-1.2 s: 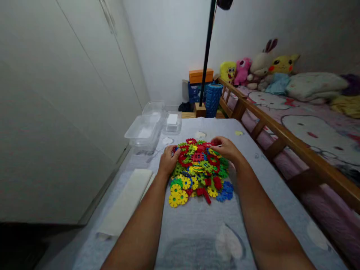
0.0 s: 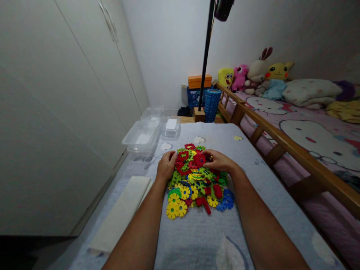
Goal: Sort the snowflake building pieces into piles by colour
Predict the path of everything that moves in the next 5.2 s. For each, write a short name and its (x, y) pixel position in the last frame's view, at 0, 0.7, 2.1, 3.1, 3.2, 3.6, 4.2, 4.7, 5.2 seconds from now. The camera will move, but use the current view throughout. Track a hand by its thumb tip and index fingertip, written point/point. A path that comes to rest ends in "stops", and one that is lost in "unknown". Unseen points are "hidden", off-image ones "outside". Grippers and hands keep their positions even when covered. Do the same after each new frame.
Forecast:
red square lattice piece: (200, 159) (220, 140) (227, 135) (227, 135) (227, 135) (227, 135) (227, 135) (227, 135) hidden
red toothed building piece: hidden (197, 155) (197, 155) (197, 155) (196, 155) (207, 150) (230, 140) (230, 138) (227, 135)
right hand: (203, 167)/(199, 157) (223, 143)/(224, 143) (225, 143)/(222, 139) (205, 156)/(199, 156) (203, 155)/(201, 156) (212, 152)/(210, 152) (233, 144)/(230, 144) (232, 141)/(229, 140) (227, 144)/(226, 142)

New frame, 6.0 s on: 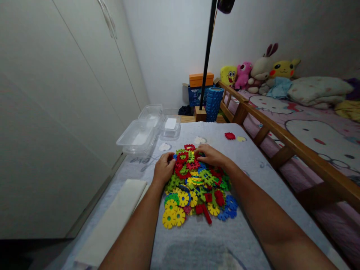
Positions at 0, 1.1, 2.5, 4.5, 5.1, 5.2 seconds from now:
small red building piece: (197, 154) (231, 141) (230, 136) stops
lime green square frame piece: (200, 150) (200, 150) (201, 151) (204, 135) stops
green snowflake disc: hidden (203, 152) (203, 152) (203, 152) (205, 146) (205, 145)
right hand: (197, 160)/(194, 158) (233, 144)/(230, 141) (202, 154)/(200, 148) (204, 147)/(202, 143) (206, 146)/(209, 146) (206, 143)/(209, 143)

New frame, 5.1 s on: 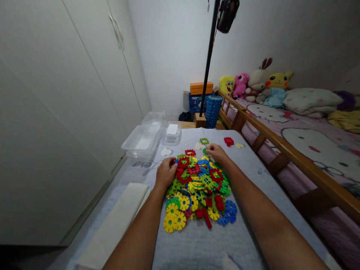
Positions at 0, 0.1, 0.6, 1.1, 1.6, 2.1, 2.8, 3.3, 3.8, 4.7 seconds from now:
green snowflake disc: (206, 151) (206, 150) (219, 151) (236, 158) (237, 161) (237, 161) (238, 161) (238, 161) hidden hidden
green snowflake disc: (217, 165) (217, 165) (217, 165) (217, 165) (217, 165) (220, 165) (241, 159) stops
yellow snowflake disc: hidden hidden (212, 164) (212, 164) (212, 164) (212, 164) (212, 164) (214, 164) (227, 159) (251, 186)
right hand: (206, 151)/(209, 151) (206, 149)/(209, 149) (219, 150)/(221, 151) (238, 155)/(238, 155) (236, 158)/(235, 156) (222, 166)/(221, 163) (243, 160)/(245, 160) (217, 167)/(214, 164) (227, 159)/(228, 157) (250, 185)/(248, 183)

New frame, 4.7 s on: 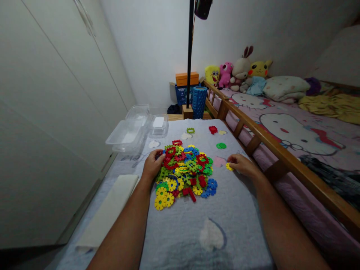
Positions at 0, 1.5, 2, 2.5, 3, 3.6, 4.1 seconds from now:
blue snowflake disc: (212, 184) (213, 183) (237, 189) (243, 192) stops
blue snowflake disc: (211, 191) (211, 191) (211, 191) (211, 191) (211, 191) (211, 191) (218, 186)
left hand: (165, 155)/(163, 152) (164, 170)/(158, 162) (165, 177)/(163, 167) stops
right hand: (230, 165)/(228, 164) (213, 185)/(210, 179) (233, 183)/(233, 185) (229, 169)/(229, 164) (234, 176)/(235, 172) (221, 188)/(218, 181) (222, 185)/(221, 184)

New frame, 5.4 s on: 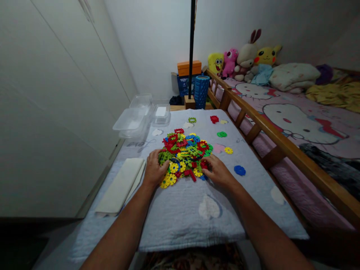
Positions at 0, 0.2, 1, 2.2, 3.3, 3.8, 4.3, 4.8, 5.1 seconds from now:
small red connector piece: (204, 165) (204, 164) (213, 152) (214, 120) (214, 120) hidden hidden hidden hidden
red square frame piece: (202, 146) (202, 146) (202, 146) (202, 146) (207, 128) (218, 119) stops
right hand: (204, 169)/(200, 162) (206, 168)/(201, 160) (212, 154)/(212, 153) (219, 123)/(219, 122) (206, 129)/(207, 130) (220, 122)/(218, 121) (219, 124)/(217, 120) (203, 138)/(202, 136) (196, 153)/(196, 149)

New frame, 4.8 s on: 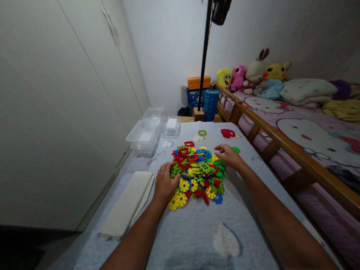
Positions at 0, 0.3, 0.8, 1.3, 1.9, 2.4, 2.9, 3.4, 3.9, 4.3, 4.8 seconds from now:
lime green square lattice piece: (205, 168) (205, 168) (209, 161) (208, 138) (204, 134) stops
red square frame piece: (189, 144) (189, 144) (189, 144) (189, 144) (189, 144) (189, 144) (189, 146) (193, 147) (226, 133) stops
right hand: (216, 154)/(214, 151) (209, 171)/(208, 165) (207, 167)/(209, 161) (206, 140)/(209, 140) (209, 139)/(207, 137) (203, 141)/(202, 139) (192, 150)/(187, 149) (198, 151)/(194, 150) (229, 137)/(225, 134) (228, 136)/(225, 132) (218, 144)/(214, 140)

